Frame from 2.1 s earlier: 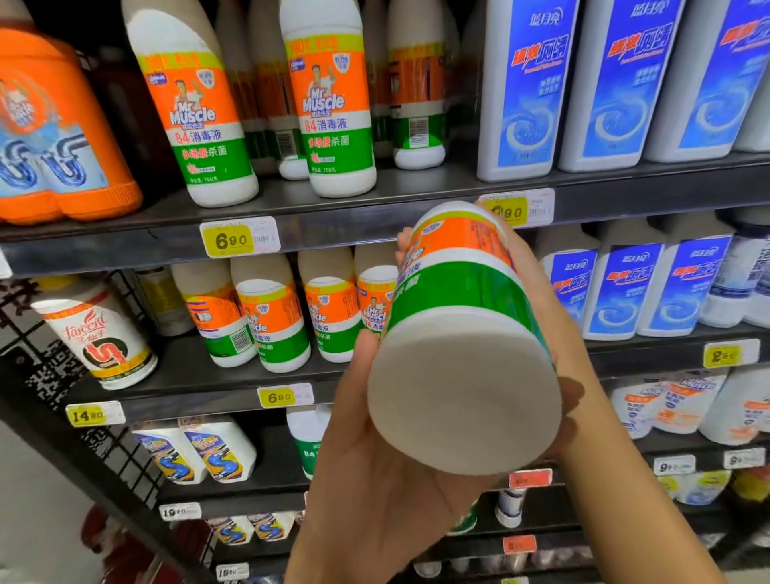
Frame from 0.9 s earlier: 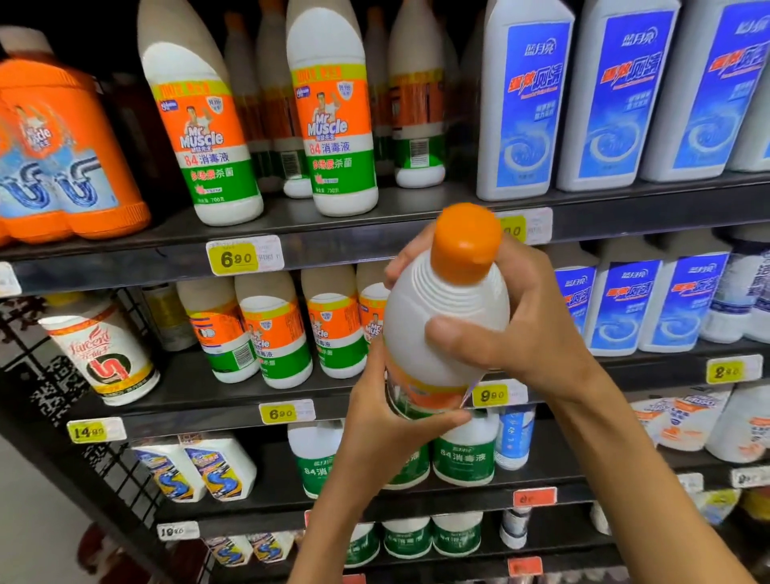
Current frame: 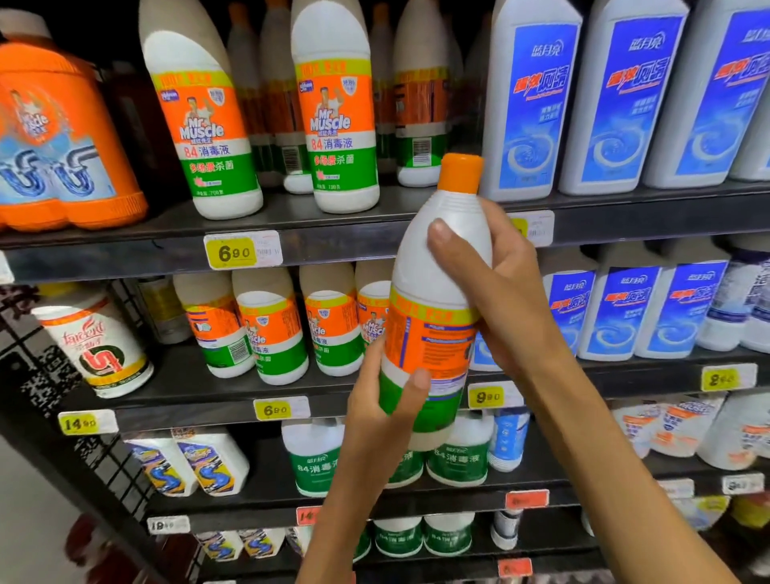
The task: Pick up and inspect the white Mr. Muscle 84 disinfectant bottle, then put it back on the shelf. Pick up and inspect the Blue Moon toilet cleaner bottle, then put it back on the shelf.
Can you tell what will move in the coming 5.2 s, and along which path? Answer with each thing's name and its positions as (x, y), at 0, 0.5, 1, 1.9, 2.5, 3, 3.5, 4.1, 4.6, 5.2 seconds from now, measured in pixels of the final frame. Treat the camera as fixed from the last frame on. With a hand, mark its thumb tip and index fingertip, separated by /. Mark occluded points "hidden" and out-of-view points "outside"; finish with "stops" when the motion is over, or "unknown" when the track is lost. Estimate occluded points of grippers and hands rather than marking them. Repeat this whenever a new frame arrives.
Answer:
white Mr. Muscle disinfectant bottle: (433, 313) (456, 331) (437, 303) (457, 148) (440, 82) (426, 79) stops
Blue Moon toilet cleaner bottle: (531, 87) (531, 87) (531, 87) (531, 87) (531, 87) (531, 87) (531, 87) (531, 87) (581, 55) (696, 165)
left hand: (432, 372)/(419, 330) (419, 355)/(461, 349) (409, 333)/(452, 323) (450, 210)/(443, 200) (466, 188)/(398, 109) (449, 184)/(387, 104) (437, 187)/(388, 127) (503, 174)/(488, 109) (528, 142)/(490, 125) (600, 224)/(592, 231)
right hand: (432, 236)/(431, 211) (471, 185)/(418, 211) (487, 162)/(434, 177) outside/(450, 22) outside outside outside/(440, 7) (547, 5)/outside (551, 9)/outside (679, 66)/(599, 90)

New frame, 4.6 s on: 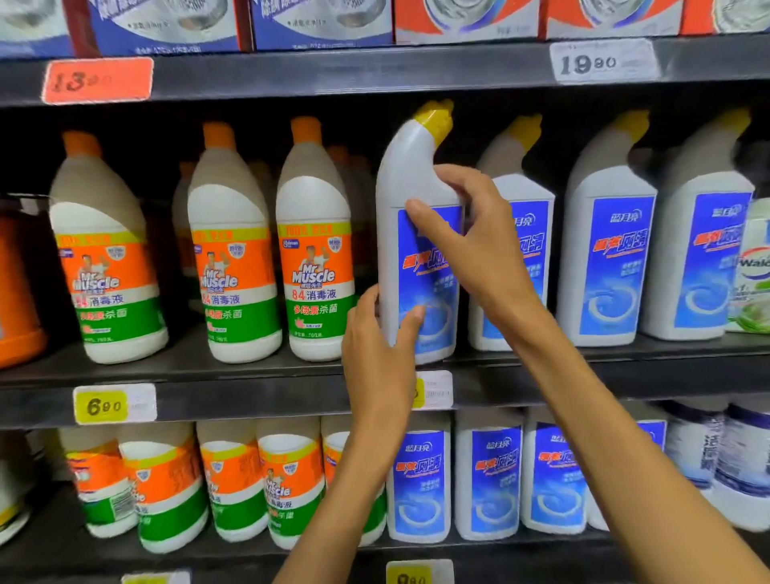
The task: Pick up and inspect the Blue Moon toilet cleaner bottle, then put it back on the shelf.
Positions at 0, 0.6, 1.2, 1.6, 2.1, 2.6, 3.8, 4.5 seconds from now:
Blue Moon toilet cleaner bottle: (420, 250) (481, 404) (444, 511) outside (439, 571) outside outside outside
left hand: (416, 304)/(384, 282) (426, 442)/(452, 424) outside/(455, 524) outside/(472, 564) (396, 540)/(468, 574) outside outside outside/(414, 579)
right hand: (411, 199)/(431, 174) (508, 269)/(449, 278) (417, 354)/(415, 368) (436, 356)/(392, 362) (446, 327)/(399, 375) (443, 334)/(407, 363) (466, 386)/(432, 406) (417, 512)/(411, 413)

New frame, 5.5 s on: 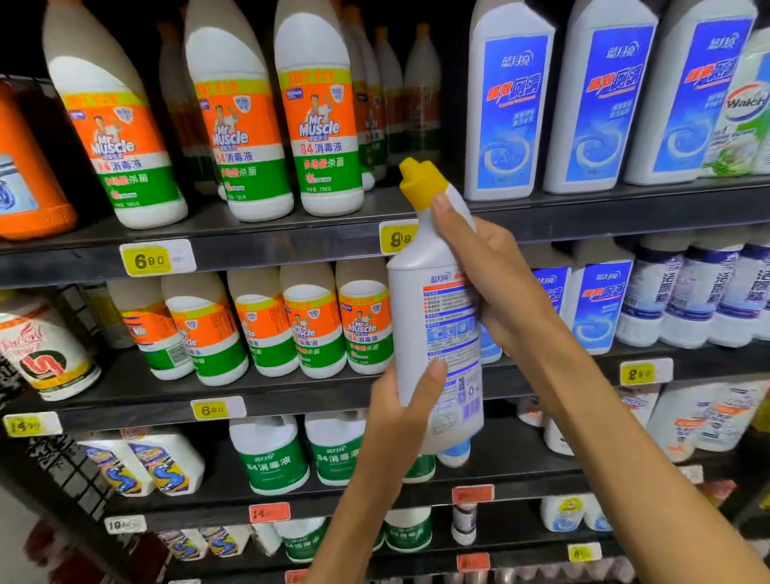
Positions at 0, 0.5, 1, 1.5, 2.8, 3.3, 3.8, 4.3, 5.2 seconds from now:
Blue Moon toilet cleaner bottle: (436, 315) (429, 292) (446, 310) (451, 325) (435, 137) (413, 95) stops
Blue Moon toilet cleaner bottle: (508, 92) (508, 92) (508, 92) (508, 92) (508, 92) (508, 92) (508, 92) (508, 92) (531, 84)
left hand: (453, 369)/(449, 345) (399, 328)/(438, 326) (418, 327)/(446, 328) (442, 354)/(460, 345) (430, 199)/(422, 194) (418, 160)/(402, 149) (428, 156)/(402, 143) (433, 157)/(409, 102) (512, 184)/(476, 154)
right hand: (428, 206)/(409, 219) (435, 179)/(412, 196) (429, 177)/(451, 229) (429, 221)/(421, 240) (453, 27)/(453, 60) outside/(423, 22) (419, 52)/(435, 16) (529, 12)/outside outside/(533, 16)

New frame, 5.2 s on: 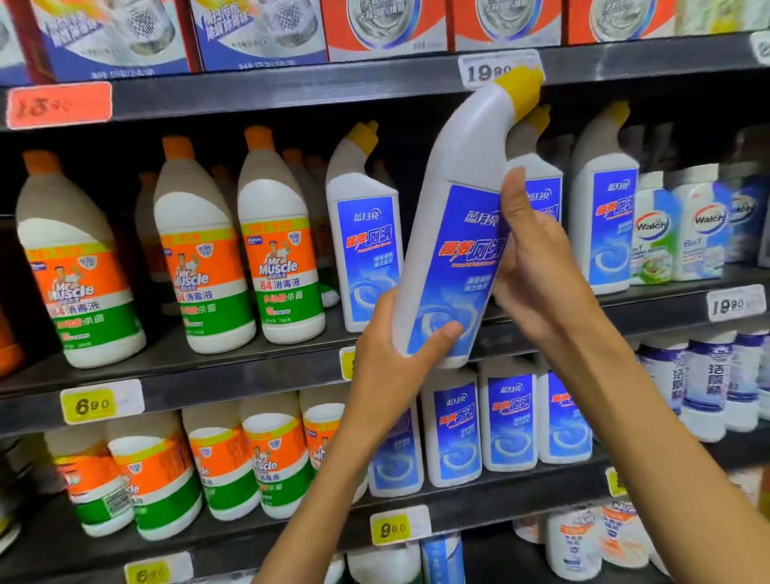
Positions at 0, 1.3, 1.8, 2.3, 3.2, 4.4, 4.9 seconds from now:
Blue Moon toilet cleaner bottle: (461, 238) (516, 402) (560, 389) (545, 397) (555, 390) (561, 403) (554, 380)
left hand: (458, 322)/(424, 290) (486, 435)/(508, 417) (545, 417)/(550, 417) (557, 441)/(555, 427) (607, 452)/(595, 426) (547, 451)/(526, 445) (514, 429)/(533, 406)
right hand: (503, 177)/(454, 189) (487, 278)/(485, 295) (550, 265)/(507, 312) (510, 248)/(471, 276) (503, 251)/(463, 281) (577, 275)/(509, 283) (541, 255)/(534, 268)

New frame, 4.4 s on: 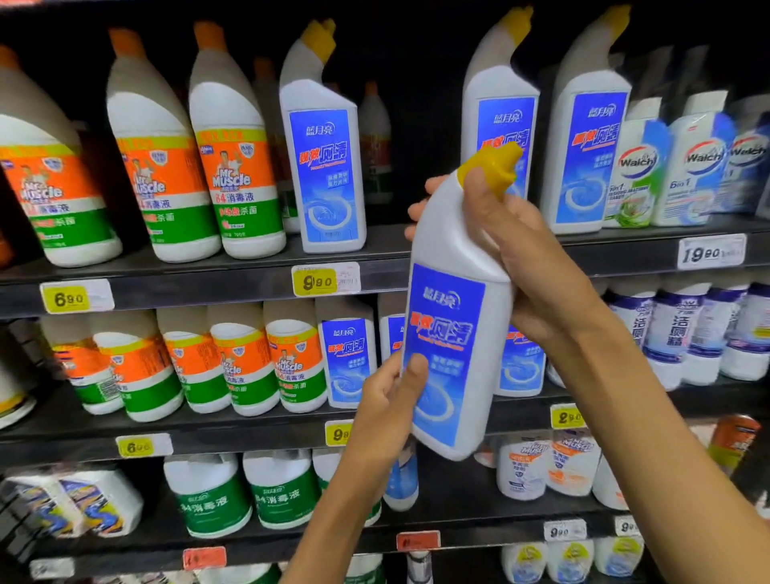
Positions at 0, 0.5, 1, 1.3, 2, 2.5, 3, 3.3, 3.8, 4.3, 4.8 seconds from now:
Blue Moon toilet cleaner bottle: (457, 315) (463, 298) (468, 298) (451, 297) (450, 235) (433, 167) (425, 153) (412, 148) stops
left hand: (441, 359)/(445, 361) (415, 338)/(457, 327) (403, 328)/(444, 340) (417, 323)/(461, 343) (443, 291)/(447, 280) (426, 208)/(409, 196) (421, 216)/(387, 169) (415, 219)/(377, 172) (415, 217)/(377, 179) (406, 232)/(377, 186) (495, 240)/(464, 187)
right hand: (472, 182)/(424, 196) (462, 169)/(462, 187) (475, 160)/(457, 172) (460, 157)/(425, 175) (472, 106)/(477, 111) (438, 95)/(448, 95) (430, 92)/(441, 90) (412, 106)/(426, 86) (421, 155)/(445, 98) (426, 159)/(442, 127) (510, 133)/(537, 100)

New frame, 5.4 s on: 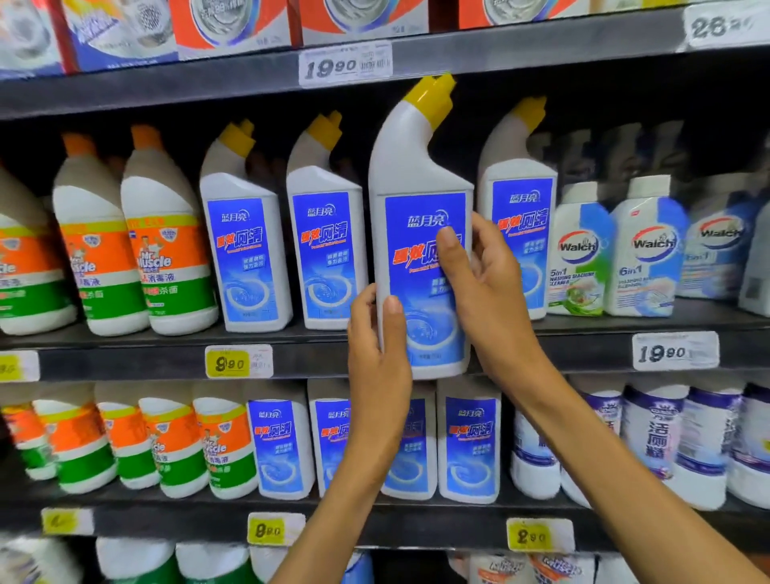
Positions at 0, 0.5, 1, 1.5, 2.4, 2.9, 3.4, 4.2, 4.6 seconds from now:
Blue Moon toilet cleaner bottle: (422, 247) (457, 380) (426, 391) (418, 414) (419, 416) (413, 430) (408, 444) (403, 357) (406, 379)
left hand: (397, 296)/(401, 279) (414, 407)/(457, 397) (419, 471)/(421, 399) (356, 435)/(411, 433) (405, 518)/(438, 449) unknown
right hand: (440, 235)/(442, 221) (470, 240)/(408, 253) (441, 264)/(432, 278) (440, 271)/(412, 274) (437, 230)/(401, 291) unknown

